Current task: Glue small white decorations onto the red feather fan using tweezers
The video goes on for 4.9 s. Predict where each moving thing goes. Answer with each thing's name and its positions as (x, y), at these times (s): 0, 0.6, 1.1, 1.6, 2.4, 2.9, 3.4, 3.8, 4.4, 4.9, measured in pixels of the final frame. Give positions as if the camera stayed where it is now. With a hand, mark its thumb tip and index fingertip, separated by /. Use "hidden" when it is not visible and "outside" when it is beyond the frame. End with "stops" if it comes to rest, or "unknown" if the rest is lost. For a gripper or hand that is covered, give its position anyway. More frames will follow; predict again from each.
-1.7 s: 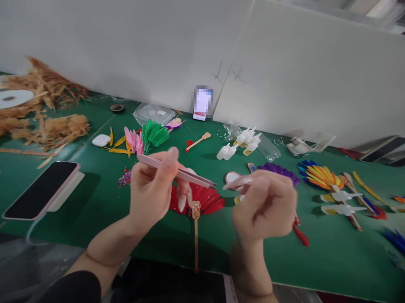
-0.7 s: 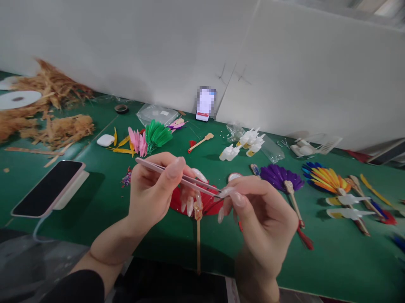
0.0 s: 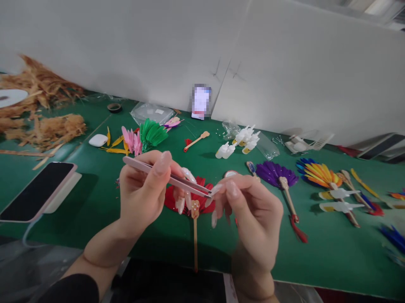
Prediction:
pink tweezers: (168, 178) (166, 181) (169, 183) (186, 183) (174, 205) (174, 207) (179, 209) (182, 294) (209, 187) (239, 172)
left hand: (163, 159)/(187, 178) (156, 157)/(188, 182) (166, 168)/(189, 184) (192, 166)/(202, 191) (171, 207)/(203, 197) (183, 204)/(200, 197) (197, 199)/(204, 196) outside (224, 190)/(218, 190) (251, 177)/(246, 175)
right hand: (226, 186)/(217, 195) (209, 190)/(214, 189) (217, 196)/(216, 202) (219, 199)/(211, 213) unknown

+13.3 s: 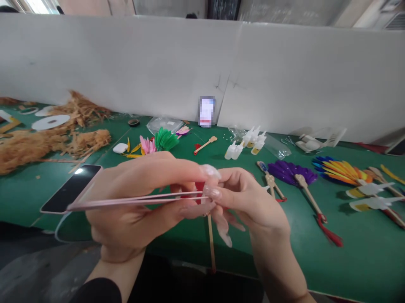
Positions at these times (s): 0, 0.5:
pink tweezers: (140, 201) (159, 207)
left hand: (202, 198)/(204, 187) (217, 213)/(228, 182)
right hand: (206, 187)/(208, 203) (248, 160)/(242, 184)

